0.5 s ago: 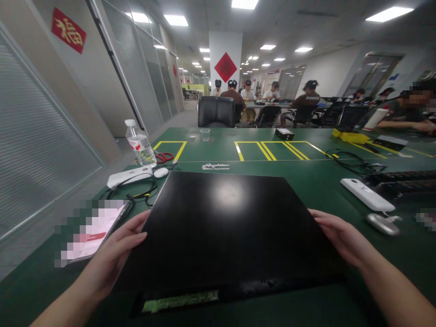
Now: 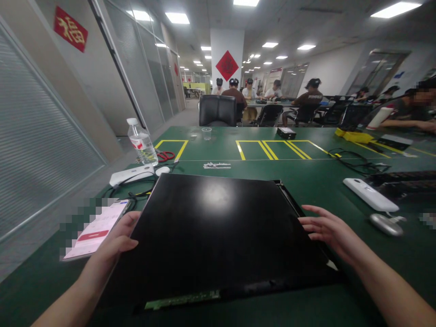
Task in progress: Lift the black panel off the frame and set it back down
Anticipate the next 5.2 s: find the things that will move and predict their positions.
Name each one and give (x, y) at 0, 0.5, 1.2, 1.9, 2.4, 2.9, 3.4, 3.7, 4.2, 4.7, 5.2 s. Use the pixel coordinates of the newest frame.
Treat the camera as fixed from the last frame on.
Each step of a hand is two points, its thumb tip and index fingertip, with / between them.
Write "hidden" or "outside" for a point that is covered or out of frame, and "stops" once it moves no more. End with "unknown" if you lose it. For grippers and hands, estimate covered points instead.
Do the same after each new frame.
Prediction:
flat black panel: (215, 231) (209, 233) (219, 232) (227, 230) (228, 229) (229, 227) stops
left hand: (139, 241)/(142, 217) (138, 239)/(140, 218) (144, 242)/(146, 220) (164, 240)/(162, 224) (167, 237)/(165, 219) (170, 234)/(169, 215) (171, 233)/(171, 215) stops
right hand: (309, 216)/(302, 207) (310, 215)/(304, 207) (311, 214)/(305, 209) (312, 213)/(310, 210) (310, 214)/(310, 210) (310, 213)/(309, 209) (309, 214)/(308, 211) (305, 216)/(305, 214) (303, 220)/(300, 218) stops

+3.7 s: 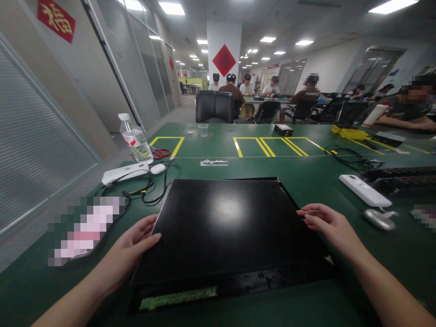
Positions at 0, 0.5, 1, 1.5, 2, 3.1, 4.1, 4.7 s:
left hand: (165, 232)/(166, 214) (165, 230)/(167, 215) (165, 230)/(166, 215) (165, 232)/(167, 217) (166, 233)/(167, 218) (166, 236)/(167, 220) (169, 244)/(170, 220) (152, 284)/(178, 267)
right hand: (303, 213)/(302, 211) (300, 217)/(297, 215) stops

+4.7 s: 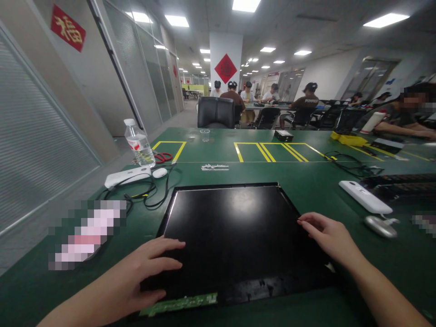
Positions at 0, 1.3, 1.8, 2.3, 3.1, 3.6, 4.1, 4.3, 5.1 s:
left hand: (154, 287)/(181, 271) (154, 284)/(184, 275) (155, 285)/(181, 278) (163, 269)/(177, 250) (149, 256)/(178, 244) (148, 255)/(177, 244) (154, 249)/(175, 242) (160, 239)/(167, 230) (159, 239)/(160, 240)

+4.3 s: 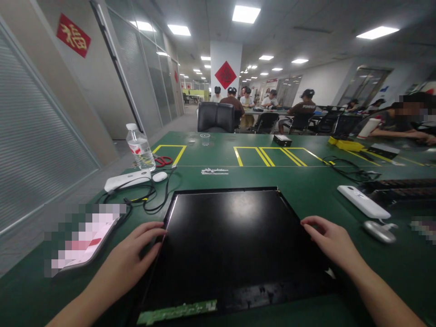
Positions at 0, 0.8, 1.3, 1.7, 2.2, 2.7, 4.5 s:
flat black panel: (230, 237) (230, 237) (230, 235) (229, 235) (230, 235) (230, 235) (242, 226)
left hand: (160, 244)/(168, 235) (159, 244)/(160, 245) (161, 239)/(158, 223) (162, 236)/(157, 223) (169, 237)/(165, 221) (166, 235)/(167, 226) (154, 235)/(155, 216)
right hand: (304, 225)/(301, 226) (305, 231)/(299, 226) (306, 229)/(300, 227) (304, 230)/(298, 227) (303, 229)/(297, 225) (302, 229)/(296, 225) (324, 219)/(310, 211)

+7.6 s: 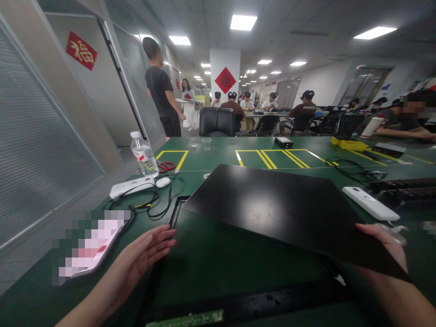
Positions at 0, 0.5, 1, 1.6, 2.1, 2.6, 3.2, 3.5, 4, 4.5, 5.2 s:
flat black panel: hidden (245, 235) (207, 241) (211, 244) (224, 243) (228, 244) (231, 243) stops
left hand: (153, 231)/(169, 227) (156, 250)/(167, 221) unknown

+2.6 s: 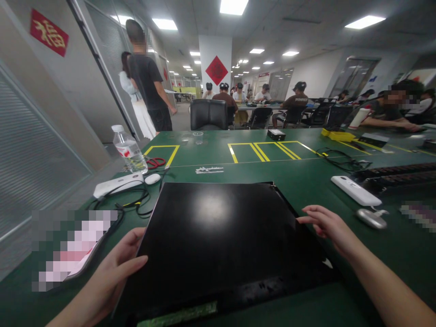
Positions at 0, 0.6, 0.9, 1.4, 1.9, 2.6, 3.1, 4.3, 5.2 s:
left hand: (154, 253)/(153, 230) (157, 249)/(158, 228) (161, 250)/(161, 229) (161, 251)/(162, 229) (162, 255)/(162, 234) (157, 247)/(160, 223) (155, 248)/(159, 229) (164, 252)/(165, 236) (147, 303)/(171, 284)
right hand: (304, 209)/(303, 211) (304, 210)/(304, 212) (302, 213)/(302, 215) (298, 219)/(297, 222) (299, 222)/(297, 225) (299, 221)/(298, 224) stops

